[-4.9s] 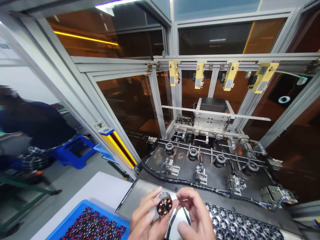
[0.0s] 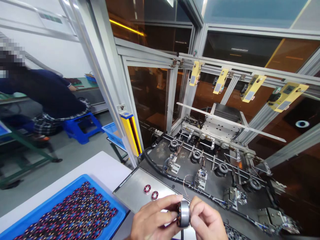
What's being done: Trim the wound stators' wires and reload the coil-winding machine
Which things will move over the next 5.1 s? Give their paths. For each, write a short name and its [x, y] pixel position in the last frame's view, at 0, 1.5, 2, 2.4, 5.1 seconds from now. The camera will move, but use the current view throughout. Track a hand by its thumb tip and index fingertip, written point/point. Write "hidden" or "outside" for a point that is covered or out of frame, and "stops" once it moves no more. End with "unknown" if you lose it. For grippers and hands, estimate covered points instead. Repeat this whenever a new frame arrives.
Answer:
copper-wound stator: [183, 214] [144, 200] stops
bare grey stator core: hidden hidden hidden [170, 222] [173, 145]
left hand: [181, 222]/[177, 221] [146, 204]/[144, 197] [147, 209]/[142, 199] [171, 200]/[181, 200] unknown
right hand: [194, 220]/[192, 226] [204, 239]/[201, 233] [193, 235]/[193, 229] [178, 227]/[174, 211] [172, 144]/[171, 141]

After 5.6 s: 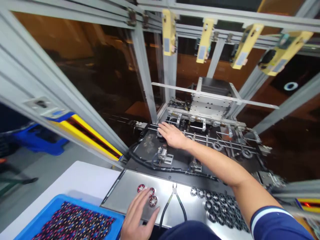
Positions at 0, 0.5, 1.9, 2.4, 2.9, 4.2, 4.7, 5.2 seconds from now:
bare grey stator core: hidden hidden [197, 204] [190, 139] [188, 140] [192, 142] stops
bare grey stator core: hidden hidden hidden hidden hidden [212, 222] [222, 235] [228, 150]
left hand: [153, 209]/[151, 194] [190, 202]/[195, 197] unknown
right hand: [164, 138]/[157, 132] [241, 231]/[233, 219] [201, 199]/[198, 208] [187, 142]/[186, 138] [185, 144]/[184, 140] [221, 237]/[210, 217] outside/[222, 239] [223, 155]/[220, 156]

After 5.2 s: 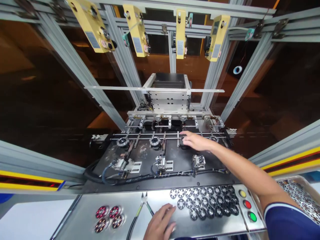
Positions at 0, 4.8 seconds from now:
right hand: [180, 148]/[179, 149] [216, 152]/[212, 144]

